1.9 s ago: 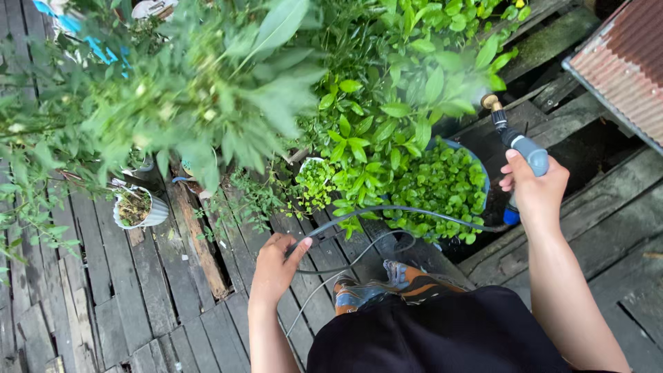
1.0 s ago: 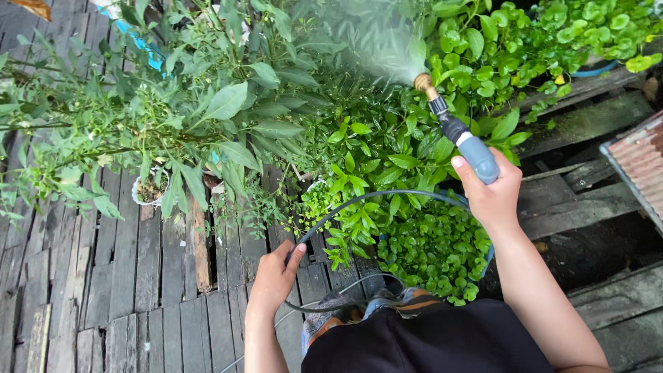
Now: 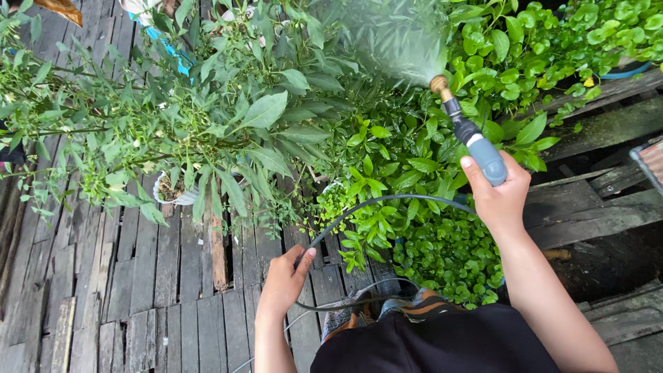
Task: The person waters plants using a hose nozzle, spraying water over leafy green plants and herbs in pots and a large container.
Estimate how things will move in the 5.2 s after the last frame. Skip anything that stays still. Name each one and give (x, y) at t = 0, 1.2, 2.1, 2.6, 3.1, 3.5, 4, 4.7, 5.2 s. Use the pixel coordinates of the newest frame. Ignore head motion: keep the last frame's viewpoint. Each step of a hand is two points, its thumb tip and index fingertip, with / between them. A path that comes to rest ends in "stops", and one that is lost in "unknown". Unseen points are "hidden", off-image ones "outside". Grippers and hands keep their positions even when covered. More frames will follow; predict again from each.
gray spray nozzle with brass tip: (471, 136) (469, 159) (455, 181) (460, 181) (492, 171) (484, 175) (451, 199) (476, 187) (515, 164)
thin dark gray hose: (355, 207) (353, 224) (354, 237) (356, 241) (357, 238) (358, 241) (360, 251) (365, 250) (378, 231)
left hand: (312, 251)/(302, 263) (315, 253)/(307, 264) (319, 257)/(311, 263) (321, 257)/(312, 264) (322, 257)/(314, 262) (324, 257)/(315, 261) (327, 256)/(318, 259) (335, 263)/(326, 261) (340, 263)/(334, 258)
right hand: (467, 159)/(476, 170) (468, 178)/(476, 182) (456, 197)/(463, 199) (460, 197)/(469, 196) (487, 183)/(495, 190) (482, 187)/(491, 194) (454, 210)/(462, 210) (472, 200)/(488, 205) (502, 182)/(519, 198)

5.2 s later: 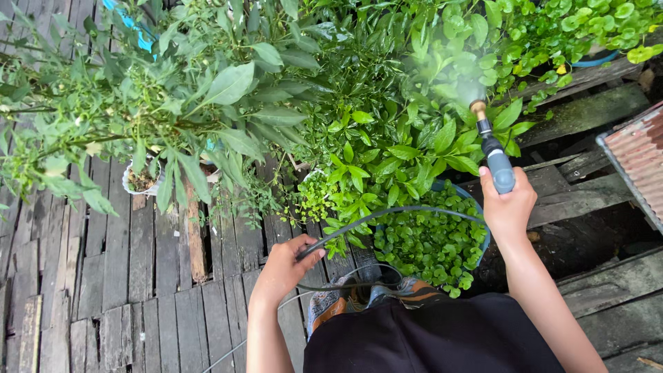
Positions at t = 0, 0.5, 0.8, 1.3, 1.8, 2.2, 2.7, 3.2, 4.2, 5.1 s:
gray spray nozzle with brass tip: (494, 151) (499, 151) (495, 152) (479, 132) (460, 74) (463, 57) (466, 56) (467, 54) (450, 57) (461, 79)
thin dark gray hose: (360, 221) (363, 218) (362, 218) (362, 209) (360, 185) (362, 172) (360, 170) (358, 173) (368, 157) (367, 169)
left hand: (323, 254)/(317, 249) (321, 255)/(314, 247) (321, 254)/(313, 246) (323, 247)/(318, 238) (321, 244)/(317, 223) (320, 238)/(317, 220) (319, 238)/(316, 220) (316, 244)/(314, 224) (334, 215)/(332, 197) (332, 233)/(330, 213)
right hand: (481, 170)/(498, 185) (486, 170)/(501, 187) (485, 170)/(498, 185) (471, 147)/(482, 157) (453, 83)/(463, 91) (455, 63)/(462, 72) (458, 59)/(463, 70) (459, 54)/(464, 68) (442, 64)/(446, 70) (454, 90)/(459, 90)

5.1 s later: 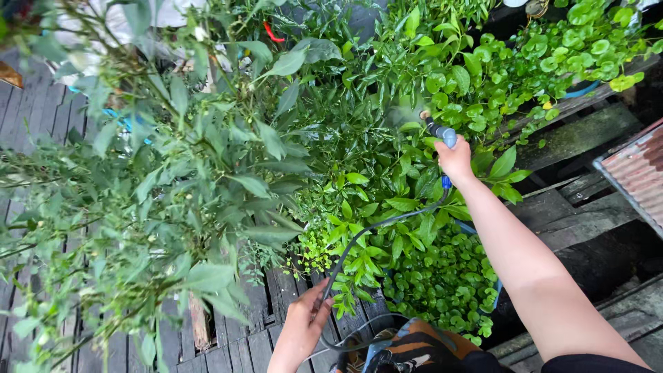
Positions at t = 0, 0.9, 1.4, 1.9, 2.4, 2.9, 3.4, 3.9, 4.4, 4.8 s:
gray spray nozzle with brass tip: (442, 133) (471, 159) (486, 203) (499, 208) (484, 207) (496, 195) (478, 201) (479, 201) (477, 199) (473, 201)
thin dark gray hose: (359, 233) (358, 254) (358, 261) (351, 261) (340, 263) (344, 255) (339, 251) stops
left hand: (329, 304)/(327, 282) (322, 306)/(322, 287) (314, 296)/(316, 279) (310, 308)/(311, 287) (302, 317)/(300, 295) stops
right hand: (437, 143)/(442, 143) (466, 173)/(480, 179) (491, 225)/(502, 229) (508, 229)/(506, 234) (498, 222)/(487, 226) (505, 217)/(493, 214) (486, 226)/(476, 221) (488, 227)/(476, 219) (486, 225)/(474, 217) (482, 227)/(470, 218)

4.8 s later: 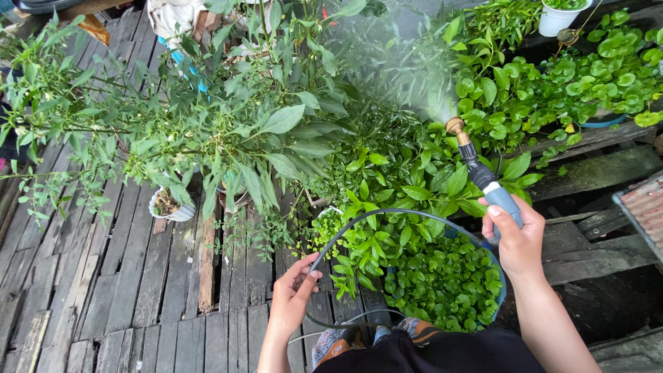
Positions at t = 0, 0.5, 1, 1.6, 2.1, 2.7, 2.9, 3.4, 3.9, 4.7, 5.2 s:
gray spray nozzle with brass tip: (488, 184) (483, 190) (499, 186) (505, 191) (506, 193) (489, 202) (487, 203) (481, 206) (474, 209) (477, 207) (501, 195)
thin dark gray hose: (355, 219) (359, 221) (360, 227) (361, 232) (361, 234) (361, 236) (360, 237) (360, 238) (360, 241) (359, 243) (361, 235)
right hand: (493, 207)/(483, 201) (488, 212)/(480, 206) (503, 206)/(495, 205) (510, 209)/(500, 209) (512, 209)/(502, 208) (497, 217)/(489, 218) (493, 219)/(487, 220) (488, 222)/(481, 223) (482, 224)/(475, 227) (482, 220)/(475, 225) (496, 213)/(494, 214)

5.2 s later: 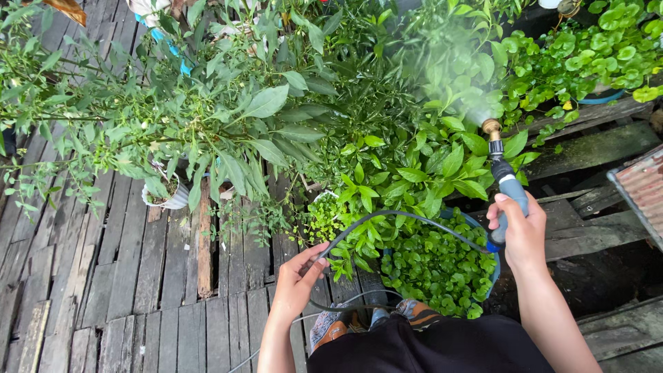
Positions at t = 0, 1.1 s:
gray spray nozzle with brass tip: (506, 176) (488, 182)
right hand: (500, 195)/(497, 196) (497, 201)/(484, 201)

